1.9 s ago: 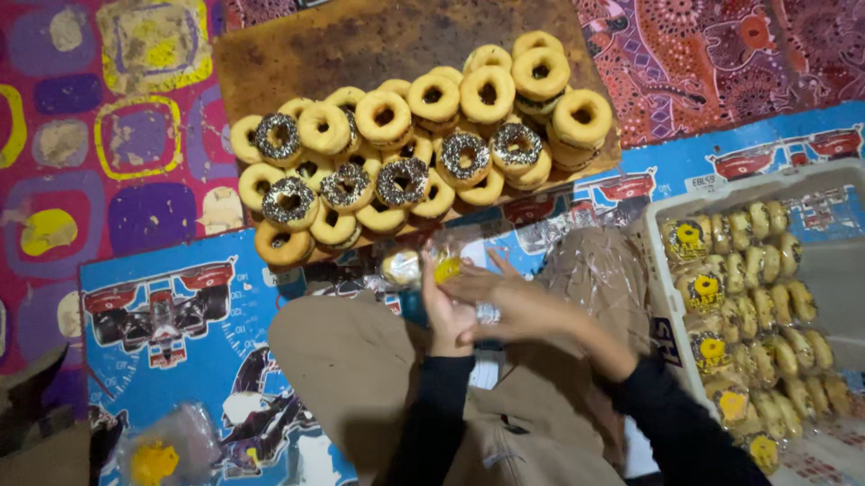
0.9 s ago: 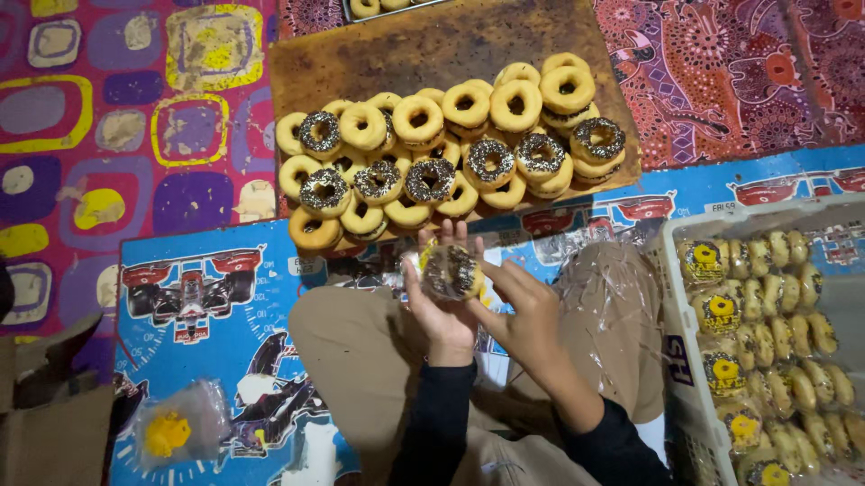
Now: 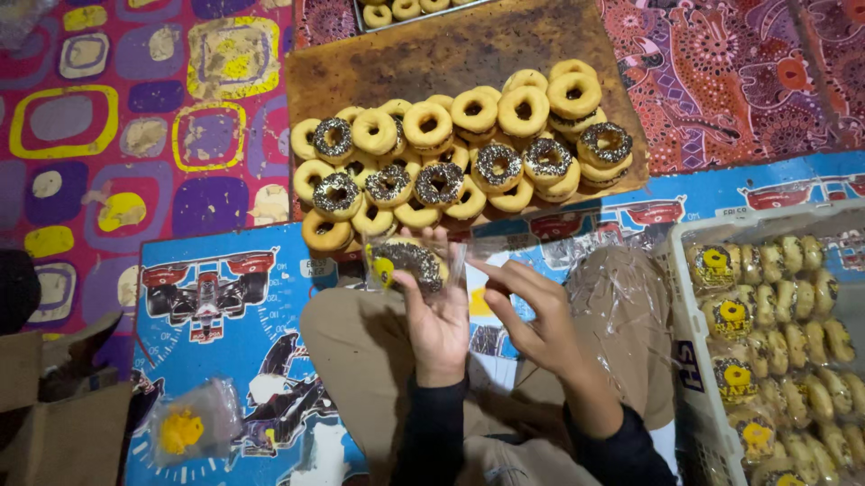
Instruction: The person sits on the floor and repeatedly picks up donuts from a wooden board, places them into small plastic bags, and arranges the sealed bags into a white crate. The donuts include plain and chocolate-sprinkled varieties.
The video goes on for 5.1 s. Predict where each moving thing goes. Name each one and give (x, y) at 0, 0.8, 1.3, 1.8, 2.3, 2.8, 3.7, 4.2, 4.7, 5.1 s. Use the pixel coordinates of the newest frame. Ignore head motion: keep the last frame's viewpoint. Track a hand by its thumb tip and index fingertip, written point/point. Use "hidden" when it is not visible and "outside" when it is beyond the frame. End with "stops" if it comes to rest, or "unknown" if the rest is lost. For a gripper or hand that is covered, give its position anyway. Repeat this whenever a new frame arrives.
chocolate-sprinkled donut: (409, 265) (457, 297) (438, 325) (376, 282) (423, 336) (490, 298) (538, 273) (609, 280) (765, 243) (760, 251)
bagged donut with yellow label: (426, 264) (426, 264) (426, 264) (426, 264) (426, 264) (440, 260) (473, 285) (605, 262) hidden hidden
bagged donut with yellow label: hidden hidden hidden hidden hidden hidden (443, 257) (443, 257) (448, 260) (506, 281)
small clear plastic bag with yellow logo: (406, 265) (460, 302) (436, 326) (377, 282) (423, 336) (490, 301) (535, 275) (604, 284) (768, 240) (762, 247)
left hand: (401, 280)/(415, 233) (480, 344)/(473, 332) (417, 321)/(418, 321) (350, 287)/(349, 286) (392, 329)/(386, 327) (432, 276)/(436, 246) (454, 279)/(454, 283) (583, 280)/(571, 243) (446, 288)/(444, 253) (512, 314)/(506, 258)
right hand: (466, 309)/(464, 269) (498, 338)/(484, 318) (580, 250)/(579, 244) (405, 270)/(401, 277) (438, 342)/(429, 311) (489, 304)/(491, 286) (540, 275)/(547, 258) (628, 280)/(637, 264) (798, 232)/(821, 253) (638, 344)/(687, 306)

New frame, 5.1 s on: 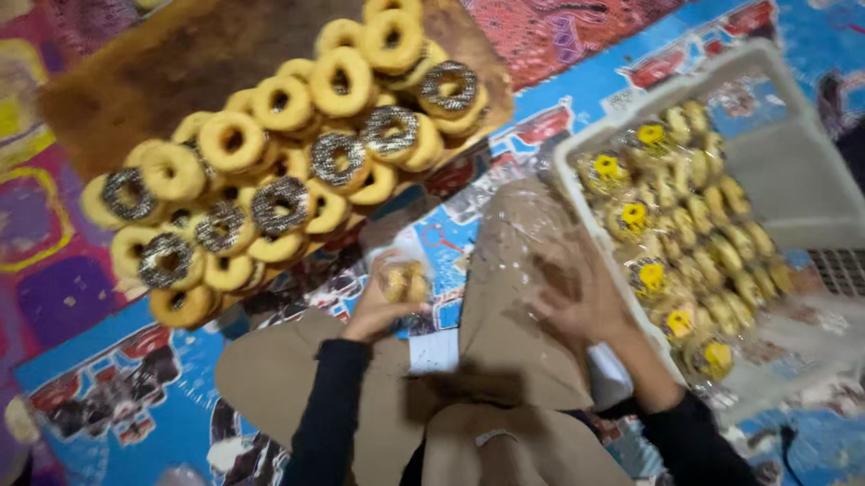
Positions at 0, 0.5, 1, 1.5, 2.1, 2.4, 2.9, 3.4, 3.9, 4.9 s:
chocolate-sprinkled donut: (449, 88) (449, 88) (449, 88) (449, 88) (449, 88) (434, 102) (352, 307) (372, 382) (342, 392) (296, 407)
bagged donut with yellow label: (404, 282) (707, 196) (664, 196) stops
small clear plastic bag with yellow logo: (391, 277) (391, 277) (391, 277) (374, 263) (339, 277) (305, 282) (327, 304) (362, 389) (371, 414) (290, 404)
left hand: (422, 312)/(398, 254) (412, 285)/(414, 261) (344, 310)/(332, 300) (383, 285)/(348, 279) (319, 271)/(335, 251) (275, 293)/(291, 275) (285, 310)/(301, 280) (322, 349)/(339, 331) (356, 377)/(362, 366) (242, 396)/(253, 394)
right hand: (551, 294)/(582, 244) (656, 213)/(745, 163) (544, 235)/(544, 200) (384, 259)/(384, 256) (397, 307)/(379, 280) (437, 130)/(473, 66) (352, 334)/(371, 275) (351, 360)/(340, 347) (371, 379)/(336, 364) (275, 356)/(281, 358)

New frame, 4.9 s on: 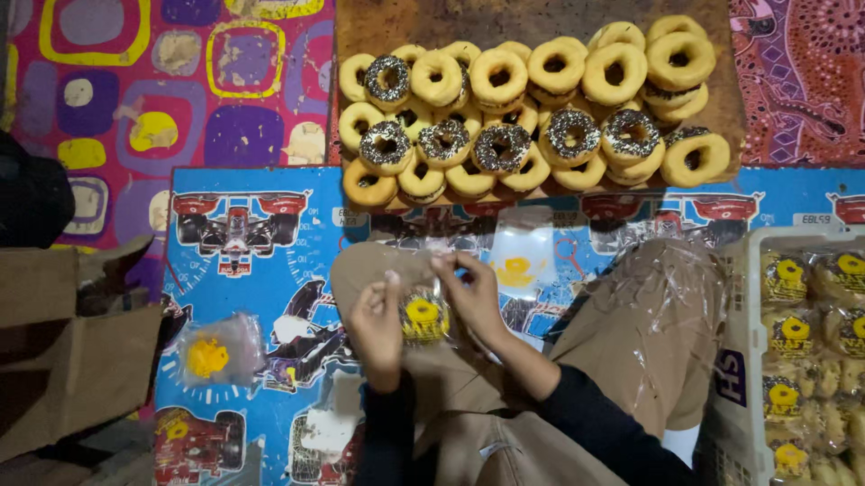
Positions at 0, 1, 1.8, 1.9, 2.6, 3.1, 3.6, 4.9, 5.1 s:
chocolate-sprinkled donut: (423, 316) (472, 232) hidden hidden hidden (473, 228) stops
chocolate-sprinkled donut: (630, 135) (630, 135) (630, 135) (636, 135) (489, 237) (516, 282) (521, 329) (447, 253) (460, 247)
small clear plastic bag with yellow logo: (423, 311) (472, 231) hidden hidden hidden (473, 228) stops
small clear plastic bag with yellow logo: (519, 259) (515, 257) (477, 237) (471, 237) (486, 231) (520, 283) (529, 337) (449, 256) (453, 244)
left hand: (392, 280)/(396, 284) (466, 241)/(446, 228) (455, 227)/(468, 222) (448, 226)/(463, 224) (454, 228)/(471, 195) (464, 255)/(470, 246) (512, 304)/(511, 303) (426, 276)/(412, 247) (439, 297)/(407, 266)
right hand: (436, 264)/(434, 269) (521, 246)/(524, 243) (590, 201)/(641, 174) (619, 164)/(693, 132) (503, 265)/(519, 238) (506, 290)/(503, 277) (531, 310)/(521, 288) (545, 299)/(552, 221) (461, 277)/(477, 213)

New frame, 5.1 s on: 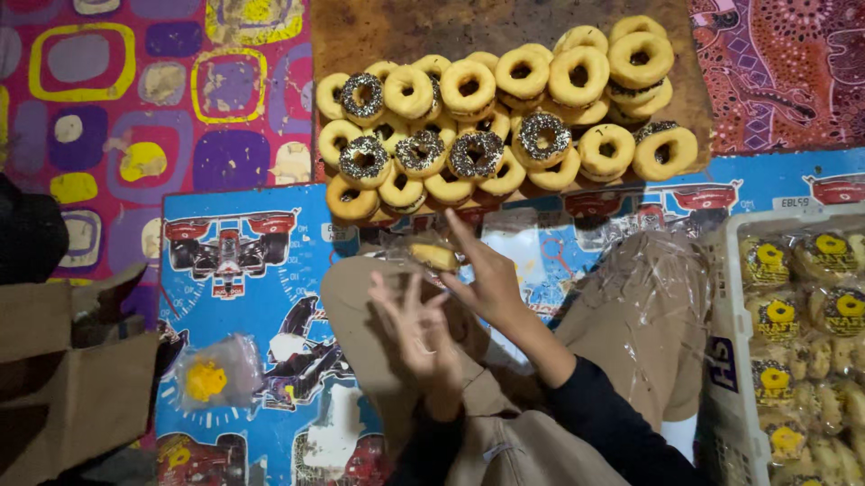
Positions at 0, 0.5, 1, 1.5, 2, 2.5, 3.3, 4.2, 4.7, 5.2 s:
chocolate-sprinkled donut: (432, 255) (416, 325) (388, 291) (450, 229) stops
chocolate-sprinkled donut: (543, 138) (543, 138) (543, 138) (543, 138) (543, 138) (548, 138) (440, 254) (483, 354) (427, 302) (416, 287)
small clear plastic bag with yellow logo: (424, 254) (415, 317) (388, 291) (450, 229) (448, 235) stops
small clear plastic bag with yellow logo: hidden hidden (500, 263) (495, 258) (539, 237) (421, 242) (430, 246) (483, 350) (427, 304) (460, 350)
left hand: (416, 307)/(382, 279) (383, 280)/(390, 287) (370, 300)/(366, 302) (440, 236)/(428, 234) (536, 285)/(534, 257) (390, 240)/(409, 229) (412, 236)/(429, 218) (462, 319)/(455, 324) (409, 291)/(433, 283) (440, 314)/(446, 319)
right hand: (440, 285)/(450, 220) (431, 283)/(431, 275) (419, 293)/(416, 297) (507, 249)/(508, 246) (520, 279)/(522, 243) (530, 169)/(581, 138) (462, 288)/(466, 279) (484, 334)/(461, 305) (573, 260)/(568, 232) (451, 321)/(443, 297)

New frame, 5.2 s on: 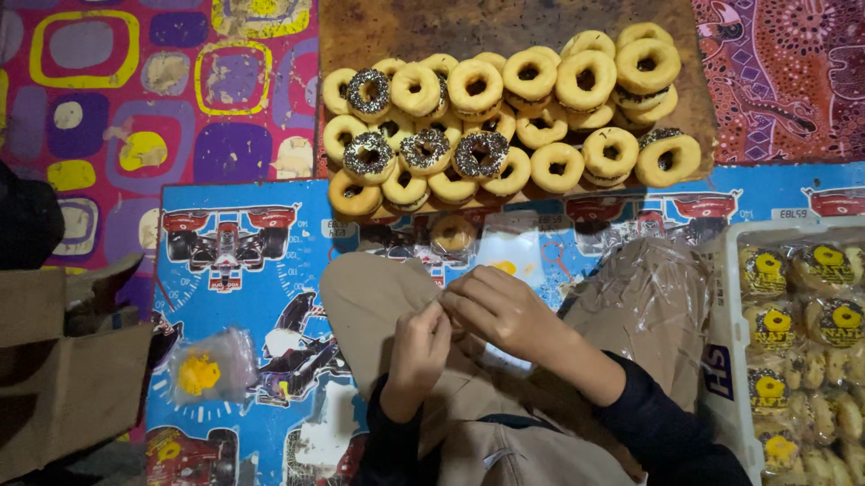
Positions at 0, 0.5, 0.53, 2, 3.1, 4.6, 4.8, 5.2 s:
chocolate-sprinkled donut: (426, 282) (416, 268) (422, 270) (452, 235) (444, 237) stops
chocolate-sprinkled donut: (481, 155) (481, 155) (481, 155) (481, 155) (481, 155) (468, 324) (486, 330) (463, 307)
small clear plastic bag with yellow logo: (466, 344) (415, 267) (422, 270) (452, 234) (444, 237) stops
small clear plastic bag with yellow logo: (508, 261) (508, 261) (508, 261) (499, 258) (370, 250) (467, 324) (485, 329) (486, 352)
left hand: (446, 310)/(452, 316) (398, 295)/(388, 264) (408, 301)/(393, 267) (433, 237)/(426, 242) (349, 246)/(359, 239) (423, 265)/(429, 244) (470, 303)/(479, 302) (464, 318)/(456, 317)
right hand: (458, 317)/(451, 292) (487, 310)/(488, 232) (470, 311)/(472, 239) (508, 265)/(523, 243) (481, 197)/(499, 139) (469, 300)/(466, 290) (464, 292)/(466, 271) (479, 323)/(459, 301)

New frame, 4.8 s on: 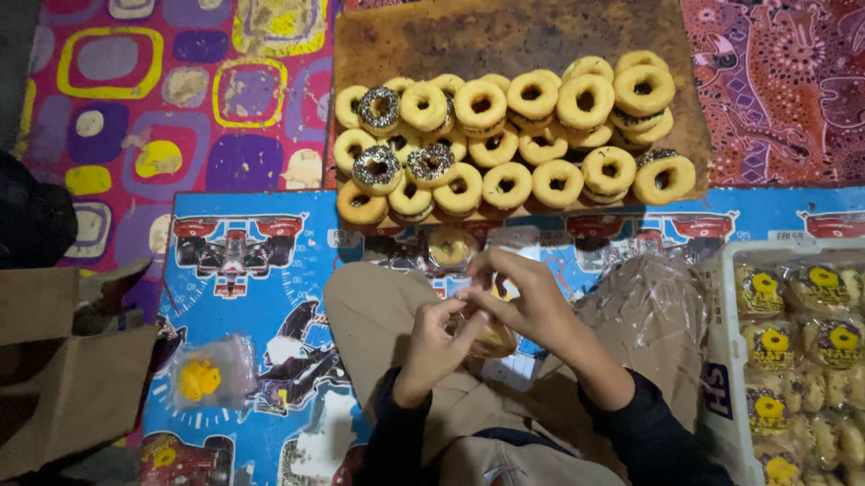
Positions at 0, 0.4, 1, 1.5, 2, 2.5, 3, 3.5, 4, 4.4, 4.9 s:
chocolate-sprinkled donut: hidden hidden hidden hidden hidden hidden (492, 243) (484, 254) (477, 263) (567, 343) (749, 427)
chocolate-sprinkled donut: (450, 247) (450, 247) (450, 247) (450, 247) (450, 247) (442, 249) (567, 313) hidden hidden hidden hidden
chocolate-sprinkled donut: (489, 337) (467, 314) (436, 281) (415, 321) (394, 310) (488, 287) (582, 315) outside outside stops
small clear plastic bag with yellow logo: hidden hidden hidden hidden hidden hidden (492, 243) (484, 254) (477, 263) (567, 343) (749, 427)
small clear plastic bag with yellow logo: (450, 247) (450, 247) (450, 247) (450, 247) (450, 247) (442, 249) (567, 313) hidden hidden hidden hidden
small clear plastic bag with yellow logo: (489, 333) (489, 355) (436, 281) (413, 314) (394, 310) (487, 288) (582, 316) outside outside stops
left hand: (474, 311)/(483, 311) (468, 325)/(460, 324) (423, 310)/(393, 276) (385, 286)/(386, 288) (379, 326)/(375, 327) (440, 270)/(439, 237) (549, 296)/(575, 305) (505, 288)/(477, 248) (479, 281)/(479, 243) (555, 360)/(556, 307) (695, 411)/(695, 369)
right hand: (469, 298)/(471, 278) (483, 328)/(464, 305) (450, 315)/(450, 258) (427, 272)/(426, 276) (424, 329)/(428, 316) (500, 295)/(498, 280) (591, 311)/(589, 297) outside outside (630, 413)/(682, 362) (711, 435)/(790, 407)

